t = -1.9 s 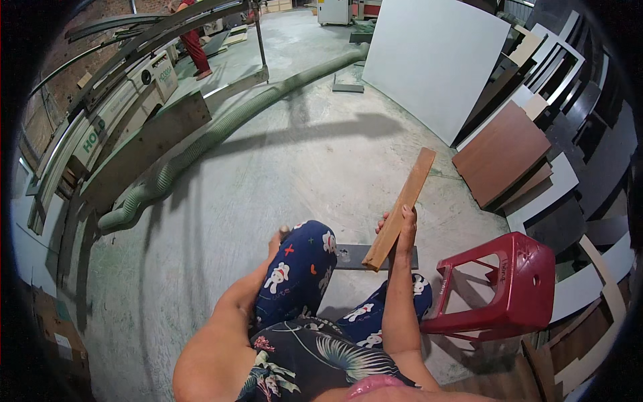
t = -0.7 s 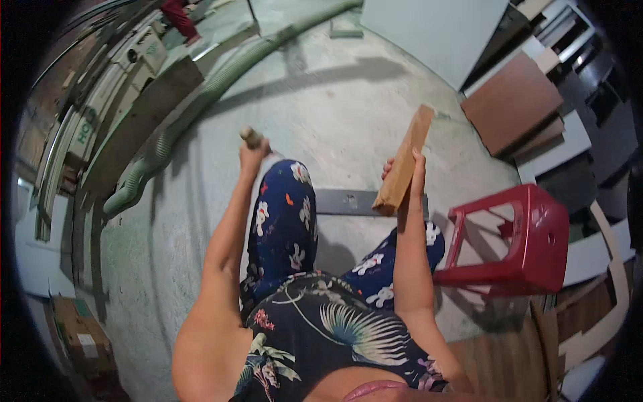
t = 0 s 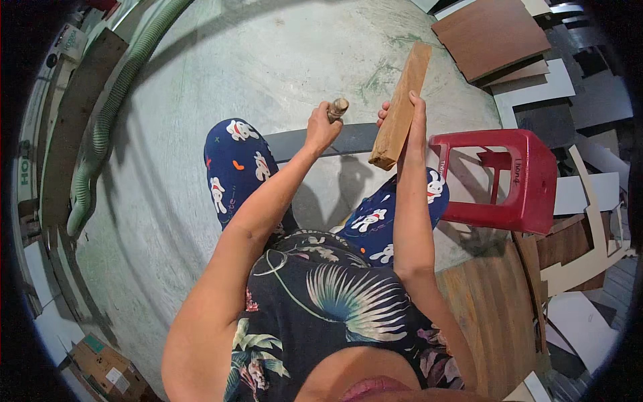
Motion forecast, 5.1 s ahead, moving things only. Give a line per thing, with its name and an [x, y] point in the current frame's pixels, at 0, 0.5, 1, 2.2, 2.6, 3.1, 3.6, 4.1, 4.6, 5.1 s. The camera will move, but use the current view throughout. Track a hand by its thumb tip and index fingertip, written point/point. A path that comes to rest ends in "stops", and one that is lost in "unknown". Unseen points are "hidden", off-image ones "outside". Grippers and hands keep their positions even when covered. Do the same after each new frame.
long wooden block: [401, 107] [386, 109] [327, 123] [321, 134] [347, 114] [372, 110] [364, 112] [356, 114] [335, 126] [330, 123]
wood-handled chisel: [335, 113] [316, 116] hidden hidden [301, 121] [309, 125] [310, 125] [314, 125] stops
left hand: [336, 118]/[329, 108] [327, 116]/[314, 111] [318, 124]/[313, 113] [322, 130]/[318, 118] [311, 125]/[306, 119] [317, 128]/[314, 125] [319, 128]/[312, 124] [321, 129]/[314, 120] stops
right hand: [412, 92]/[391, 98] [384, 104]/[384, 99] [318, 138]/[338, 110] [313, 151]/[323, 123] [334, 123]/[356, 102] [358, 116]/[387, 97] [351, 120]/[379, 100] [345, 131]/[369, 97] [335, 149]/[346, 108] [332, 152]/[343, 112]

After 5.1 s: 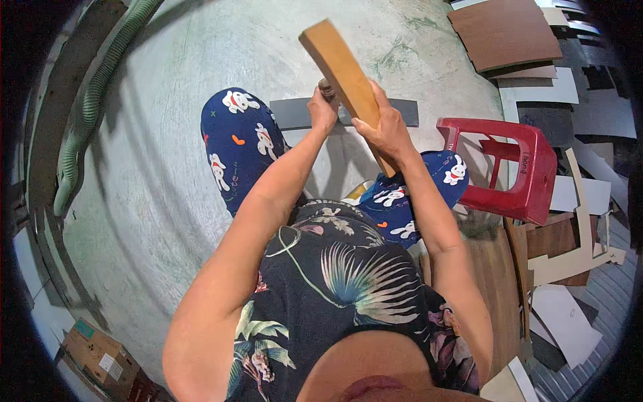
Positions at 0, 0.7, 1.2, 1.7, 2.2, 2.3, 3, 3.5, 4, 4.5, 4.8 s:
long wooden block: [355, 92] [386, 85] [394, 82] [398, 82] [397, 82] [395, 82] [384, 92] [370, 105] [395, 92] [403, 88] [401, 86]
wood-handled chisel: [329, 94] [319, 86] [327, 86] [334, 88] [335, 89] [336, 89] [341, 91] [337, 92] [349, 98] [365, 113] [363, 107]
left hand: [336, 95]/[326, 86] [329, 86]/[311, 80] [333, 88]/[326, 79] [338, 91]/[336, 82] [338, 92]/[337, 82] [339, 93]/[338, 82] [343, 96]/[347, 84] [338, 97]/[343, 86] [352, 105]/[352, 90] [368, 115]/[373, 107] [364, 108]/[369, 100]
right hand: [354, 122]/[368, 83] [378, 103]/[398, 74] [383, 102]/[402, 74] [384, 102]/[406, 75] [382, 103]/[403, 74] [381, 104]/[402, 74] [372, 114]/[389, 83] [365, 123]/[380, 93] [383, 109]/[403, 83] [395, 106]/[416, 82] [394, 104]/[414, 83]

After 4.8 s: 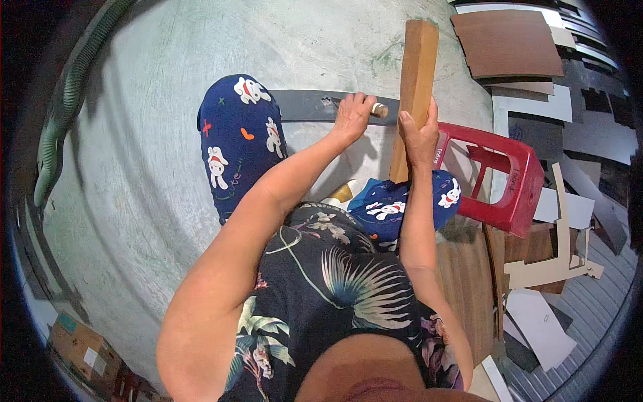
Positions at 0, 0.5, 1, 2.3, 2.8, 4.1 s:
long wooden block: [415, 98] [402, 101] [377, 115] [362, 134] stops
wood-handled chisel: [364, 108] [362, 100] [351, 90] [352, 91] [367, 92] [366, 93]
left hand: [364, 109]/[371, 101] [362, 105]/[367, 93] [346, 93]/[343, 78] [464, 371]/[457, 352] [434, 354]/[468, 324] [448, 328]/[455, 321]
right hand: [401, 113]/[423, 93] [389, 114]/[409, 93] [361, 110]/[373, 109] [344, 89]/[356, 86] [356, 90]/[367, 91] [355, 92]/[367, 92]

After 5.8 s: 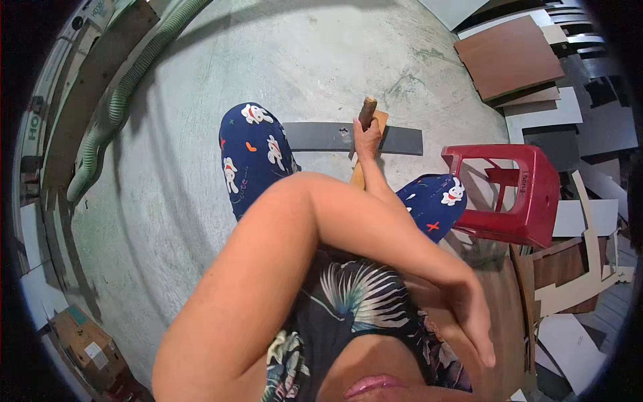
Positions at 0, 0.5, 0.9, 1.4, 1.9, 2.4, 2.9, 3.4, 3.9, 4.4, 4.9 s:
long wooden block: [368, 154] [368, 154] [368, 154] [368, 154] [368, 154] [368, 154] [368, 154] [368, 156] [368, 156] [372, 142] [395, 106]
wood-handled chisel: [366, 119] [364, 120] [366, 119] [366, 120] [369, 119] [372, 119] [359, 110] [330, 94] [331, 96] [342, 102] [346, 106]
left hand: [497, 353]/[469, 351] [477, 340]/[461, 340] [446, 312]/[448, 308] [482, 344]/[479, 330] [461, 326]/[456, 319] [426, 311]/[425, 304] [358, 112]/[347, 91] [343, 96]/[331, 86] [339, 94]/[328, 87] [350, 104]/[344, 94] [353, 110]/[348, 99]
right hand: [355, 119]/[365, 118] [354, 120]/[365, 119] [356, 120]/[367, 119] [357, 120]/[368, 118] [357, 119]/[367, 122] [364, 118]/[372, 122] [351, 116]/[359, 108] [354, 146]/[382, 138] [354, 160]/[378, 156] [363, 136]/[372, 140] [384, 104]/[392, 105]

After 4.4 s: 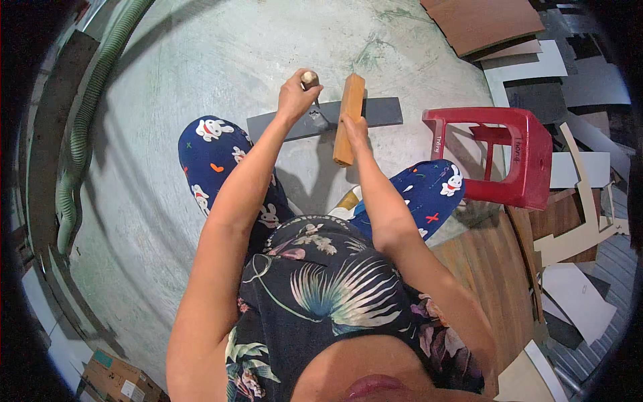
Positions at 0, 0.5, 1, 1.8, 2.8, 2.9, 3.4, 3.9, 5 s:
long wooden block: [350, 120] [373, 84] [389, 82] [354, 102] [356, 93] [362, 87] [362, 88] [360, 90] [347, 101]
left hand: [320, 86]/[311, 76] [325, 92]/[317, 80] [327, 94]/[317, 84] [326, 99]/[320, 86] [322, 98]/[317, 85] stops
right hand: [339, 115]/[349, 117] [359, 82]/[368, 80] [373, 91]/[382, 82] [345, 122]/[363, 79] [347, 117]/[369, 73] [350, 112]/[377, 69] [351, 112]/[378, 69] [347, 114]/[374, 71] [337, 120]/[358, 75]

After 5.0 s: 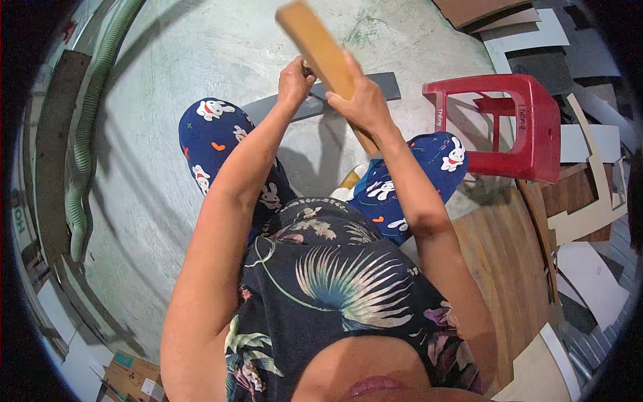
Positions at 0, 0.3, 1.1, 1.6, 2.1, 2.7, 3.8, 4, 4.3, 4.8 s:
long wooden block: [335, 73] [337, 66] [341, 70] [330, 86] [329, 83] [328, 88] [347, 66] [346, 65] [339, 63] [332, 83]
wood-handled chisel: [306, 72] [309, 69] [308, 74] [305, 78] [303, 81] [307, 92] [305, 75] stops
right hand: [330, 95]/[346, 50] [333, 94]/[349, 49] [337, 92]/[357, 48] [328, 102]/[341, 57] [329, 101]/[341, 59] [332, 103]/[341, 63] [340, 87]/[364, 48] [339, 87]/[363, 47] [335, 91]/[358, 46] [333, 103]/[346, 64]

